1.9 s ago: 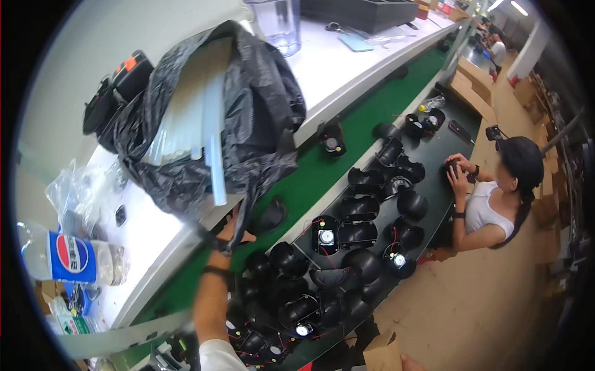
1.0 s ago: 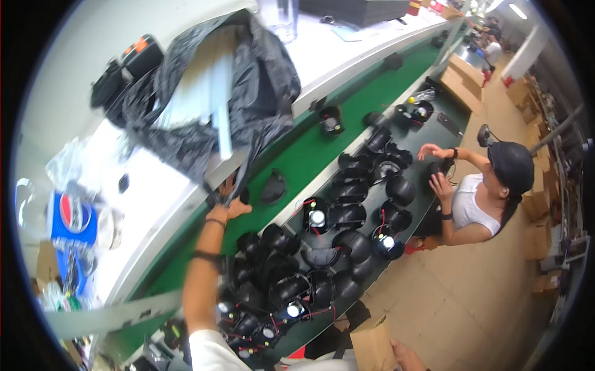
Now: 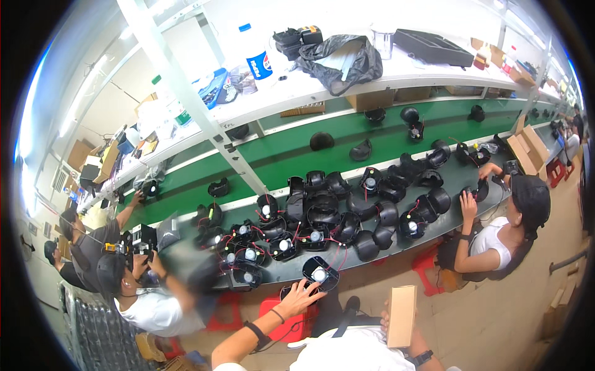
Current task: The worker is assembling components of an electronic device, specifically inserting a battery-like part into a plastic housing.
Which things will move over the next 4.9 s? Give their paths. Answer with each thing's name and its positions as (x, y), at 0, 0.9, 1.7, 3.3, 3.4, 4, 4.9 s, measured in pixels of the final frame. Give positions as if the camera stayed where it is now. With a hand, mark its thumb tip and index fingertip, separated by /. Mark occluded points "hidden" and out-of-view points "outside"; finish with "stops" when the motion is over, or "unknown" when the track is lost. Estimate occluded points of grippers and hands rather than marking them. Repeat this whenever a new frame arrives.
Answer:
black plastic speaker housing: (321, 275) (306, 259) stops
brown cardboard box lid: (402, 316) (391, 321) (401, 316) (314, 316) (311, 314) (285, 309) (268, 305)
cardboard tray of red-wired batteries: (402, 316) (391, 321) (401, 316) (314, 316) (311, 314) (286, 310) (284, 315)
left hand: (308, 302)/(325, 291) (289, 279)/(308, 277) (292, 275)/(300, 271) (309, 315)/(311, 305) (305, 313)/(307, 303) (273, 306)/(282, 300) (239, 296)/(245, 290)
right hand: (418, 305)/(387, 306) (406, 312)/(386, 310) (409, 308)/(390, 307) (322, 314)/(330, 313) (318, 311)/(324, 310) (285, 310)/(299, 309) (276, 300)/(279, 292)

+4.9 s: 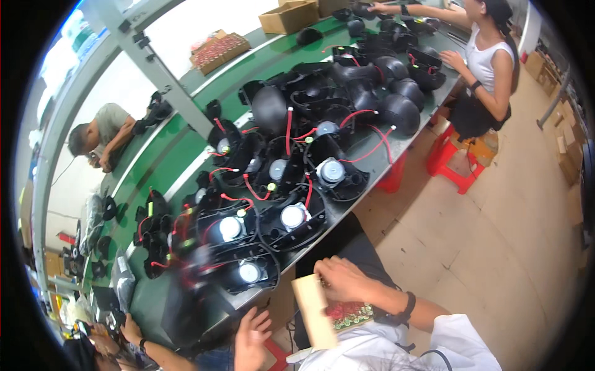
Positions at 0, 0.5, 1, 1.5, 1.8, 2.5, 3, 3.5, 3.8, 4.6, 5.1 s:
brown cardboard box lid: (314, 311) (299, 316) (301, 334) (264, 354) (271, 338) hidden hidden hidden hidden hidden hidden
cardboard tray of red-wired batteries: (350, 311) (347, 301) (348, 306) (347, 303) (346, 299) (353, 302) (351, 306) (207, 250) (173, 166) (195, 175) (190, 175)
black plastic speaker housing: hidden hidden hidden hidden hidden hidden (139, 185) (139, 185) (139, 185) (150, 160) (149, 169)
left hand: (259, 324)/(263, 310) (292, 326)/(276, 317) (297, 346)/(285, 343) (256, 364)/(246, 361) (268, 344)/(264, 344) (344, 333)/(319, 314) (347, 332)/(321, 307) (172, 257)/(169, 238) (145, 162)/(161, 157) (158, 166)/(154, 169) (152, 169)/(157, 172)
right hand: (321, 295)/(317, 280) (307, 293)/(311, 284) (306, 297)/(310, 293) (309, 292)/(316, 288) (320, 298)/(329, 277) (354, 308)/(336, 279) (346, 314)/(339, 278) (184, 219)/(204, 214) (163, 135)/(192, 142) (188, 156)/(194, 145) (205, 160)/(200, 157)

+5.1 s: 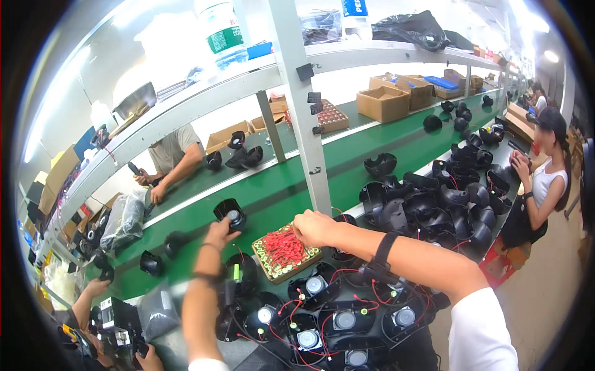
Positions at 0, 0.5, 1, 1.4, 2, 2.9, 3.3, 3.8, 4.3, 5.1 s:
black plastic speaker housing: (231, 215) (228, 258) outside outside outside outside outside outside outside outside
green battery with red wire: hidden hidden (306, 237) (320, 237) (387, 356) outside outside outside (367, 369) (352, 367)
left hand: (232, 215)/(234, 220) (207, 259)/(220, 257) (258, 370)/(262, 353) outside/(279, 359) outside/(324, 363) outside (263, 352)/(232, 337) (148, 282)/(151, 282) (281, 318)/(282, 311) outside/(317, 370)
right hand: (312, 238)/(305, 233) (321, 249)/(317, 239) (310, 228)/(313, 221) (320, 247)/(314, 234) (393, 362)/(398, 354) outside outside outside outside/(377, 370) outside/(367, 370)

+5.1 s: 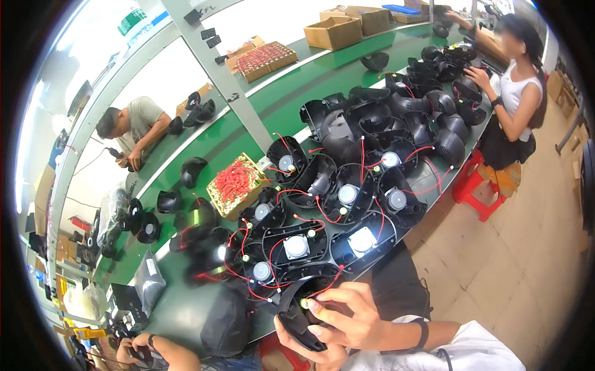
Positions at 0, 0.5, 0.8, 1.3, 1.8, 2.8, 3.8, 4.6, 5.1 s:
black plastic speaker housing: (307, 311) (225, 260) (189, 120) (239, 122) stops
green battery with red wire: (307, 303) (233, 228) hidden hidden hidden hidden hidden hidden hidden
black plastic speaker housing: (169, 201) (169, 201) (169, 201) (169, 201) (157, 213) (158, 302) (279, 321) (293, 312) (290, 307)
green battery with red wire: hidden hidden hidden hidden hidden (235, 169) hidden (370, 305) (363, 291)
left hand: (314, 321)/(280, 309) (218, 273)/(203, 237) (206, 152)/(209, 154) (179, 177)/(180, 185) (173, 227)/(167, 223) (174, 286)/(186, 276) (282, 327)/(268, 313) (304, 336)/(273, 304) (302, 329)/(274, 292)
right hand: (312, 324)/(313, 305) (369, 326)/(370, 289) (395, 296)/(387, 290) (393, 273)/(391, 277) (360, 252)/(362, 245) (228, 159)/(238, 153) (389, 365)/(378, 362) (364, 310)/(356, 290) (345, 303)/(350, 284)

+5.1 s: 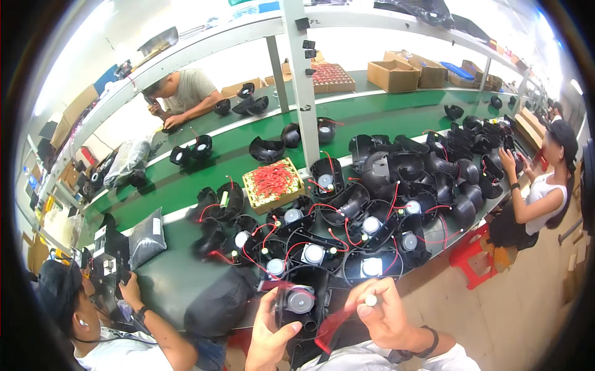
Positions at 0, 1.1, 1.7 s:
black plastic speaker housing: (301, 301) (320, 290) (321, 285)
green battery with red wire: (370, 301) (328, 316) (326, 311)
left hand: (301, 325)/(282, 287) (303, 304)/(298, 270) (303, 297)/(297, 266)
right hand: (352, 308)/(361, 292) (328, 326)/(332, 313) (328, 334)/(326, 310)

